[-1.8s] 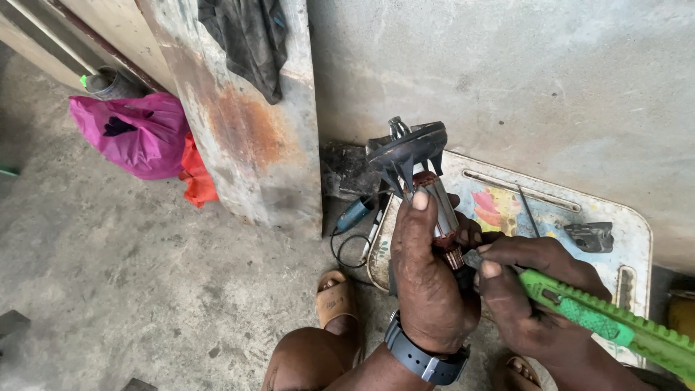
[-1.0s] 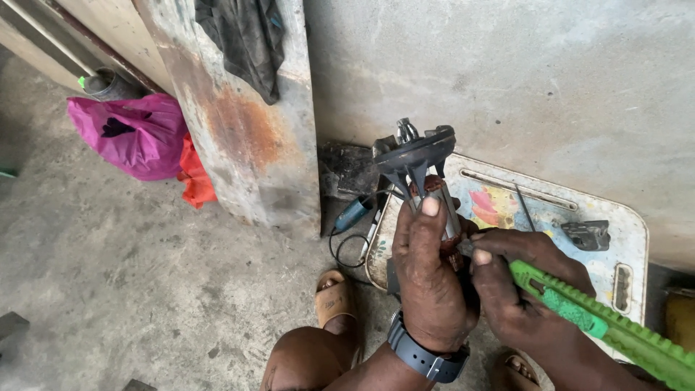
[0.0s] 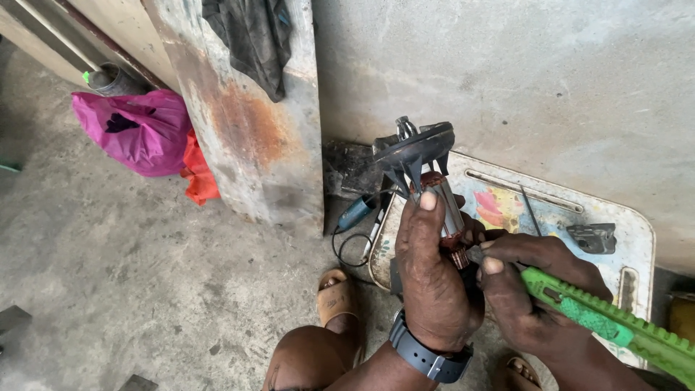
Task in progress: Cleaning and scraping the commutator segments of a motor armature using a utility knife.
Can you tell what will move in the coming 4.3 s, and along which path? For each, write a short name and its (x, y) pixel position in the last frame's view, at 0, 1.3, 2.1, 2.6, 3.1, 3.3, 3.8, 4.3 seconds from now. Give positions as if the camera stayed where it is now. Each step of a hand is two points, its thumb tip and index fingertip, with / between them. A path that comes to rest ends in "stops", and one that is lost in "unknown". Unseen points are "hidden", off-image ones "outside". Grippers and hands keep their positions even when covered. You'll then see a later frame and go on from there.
green utility knife: (591, 312) (609, 316) (596, 313) (585, 313) (601, 312) (602, 310) (595, 312) (586, 315)
left hand: (422, 201)/(457, 201) (410, 199)/(464, 205) (411, 205)/(463, 206) (415, 208)/(466, 209) (411, 203)/(465, 211) (411, 206)/(466, 213) (407, 205)/(465, 212) (414, 211)/(467, 214)
right hand: (491, 266)/(497, 253) (504, 273)/(515, 261) (492, 276)/(496, 264) (486, 270)/(490, 258) (498, 279)/(499, 267) (498, 274)/(502, 265) (492, 281)/(493, 267) (486, 274)/(487, 266)

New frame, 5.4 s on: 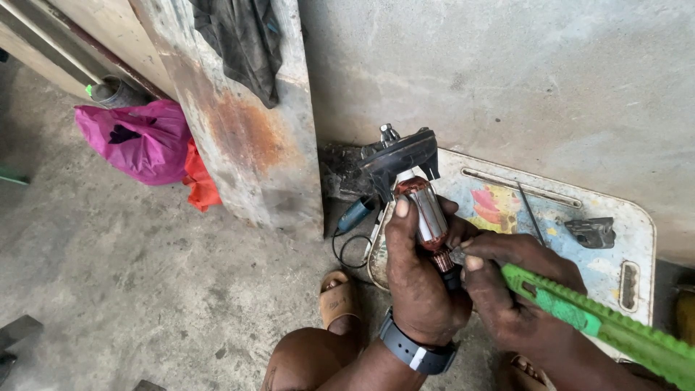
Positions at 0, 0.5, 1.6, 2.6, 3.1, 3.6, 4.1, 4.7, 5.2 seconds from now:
motor armature with black housing: (422, 203) (422, 204) (416, 205) (418, 204) (423, 203) (425, 210) (481, 269) outside outside
green utility knife: (567, 306) (573, 300) (574, 311) (569, 313) (569, 297) (580, 309) outside outside outside
left hand: (397, 208)/(443, 207) (399, 207)/(445, 210) (387, 206)/(446, 214) (390, 207)/(449, 213) (397, 209)/(439, 206) (397, 213)/(439, 208) (441, 265)/(526, 294) outside outside
right hand: (472, 266)/(472, 255) (474, 276)/(472, 265) (472, 277)/(477, 264) (470, 278)/(474, 263) (473, 267)/(472, 253) (475, 284)/(471, 271) (538, 372)/(538, 346) outside outside

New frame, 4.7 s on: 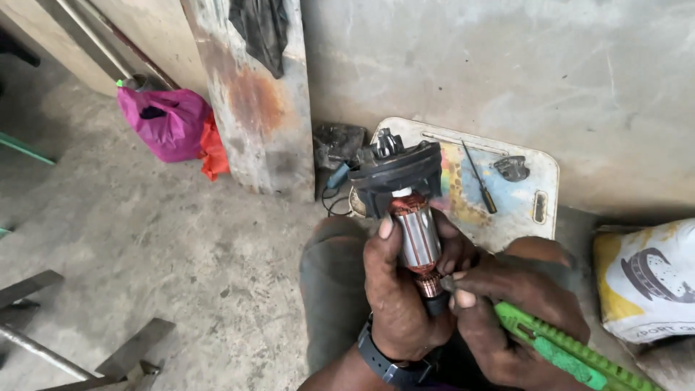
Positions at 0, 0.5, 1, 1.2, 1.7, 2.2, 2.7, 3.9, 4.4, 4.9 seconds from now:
green utility knife: (558, 350) (562, 368) (575, 364) (574, 369) (560, 361) (557, 354) (552, 352) (556, 326) stops
left hand: (386, 224)/(445, 225) (383, 232)/(448, 242) (380, 229)/(447, 248) (381, 229)/(445, 253) (379, 219)/(443, 250) (386, 209)/(444, 241) (384, 217)/(447, 242) (389, 214)/(445, 234) (393, 209)/(448, 231) (393, 209)/(447, 227)
right hand: (459, 297)/(467, 282) (468, 319)/(467, 305) (472, 319)/(477, 298) (466, 322)/(470, 306) (458, 309)/(465, 297) (461, 304)/(468, 291) (458, 304)/(464, 290) (462, 286)/(464, 273) stops

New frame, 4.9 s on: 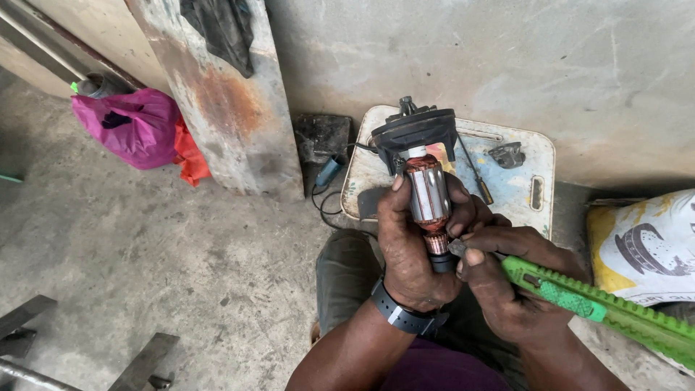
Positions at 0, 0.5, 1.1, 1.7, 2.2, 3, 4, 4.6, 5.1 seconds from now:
motor armature with black housing: (426, 186) (430, 186) (422, 180) (420, 177) (413, 177) (408, 192) (420, 195) (420, 186) (411, 188)
green utility knife: (567, 293) (567, 298) (558, 280) (557, 271) (555, 260) (568, 315) (561, 311) (558, 280) (568, 284)
left hand: (398, 181)/(456, 196) (403, 186)/(459, 198) (397, 182)/(450, 191) (395, 174)/(449, 189) (387, 172)/(441, 185) (376, 186)/(434, 218) (391, 191)/(450, 219) (391, 182)/(446, 209) (382, 182)/(437, 213)
right hand: (471, 257)/(474, 246) (472, 248)/(475, 239) (468, 239)/(467, 226) (463, 243)/(463, 231) (458, 240)/(458, 232) (469, 272)/(470, 263) (463, 260)/(460, 256) (465, 246)/(468, 232) (475, 252)/(474, 244)

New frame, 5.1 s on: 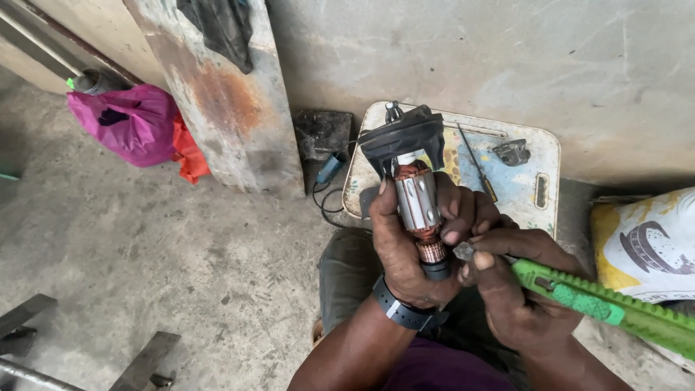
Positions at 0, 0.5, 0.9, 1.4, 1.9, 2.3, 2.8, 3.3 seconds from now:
green utility knife: (580, 295) (565, 309) (559, 312) (560, 299) (571, 291) (581, 319) (565, 326) (560, 323)
left hand: (384, 186)/(443, 219) (381, 191)/(440, 224) (379, 193)/(441, 226) (385, 189)/(443, 219) (384, 186)/(442, 219) (379, 189)/(435, 199) (386, 193)/(441, 206) (385, 198)/(448, 209)
right hand: (482, 258)/(481, 251) (463, 271)/(466, 262) (457, 270)/(458, 267) (463, 257)/(463, 245) (475, 255)/(481, 240) (482, 273)/(486, 260) (463, 279)/(470, 266) (457, 281)/(462, 270)

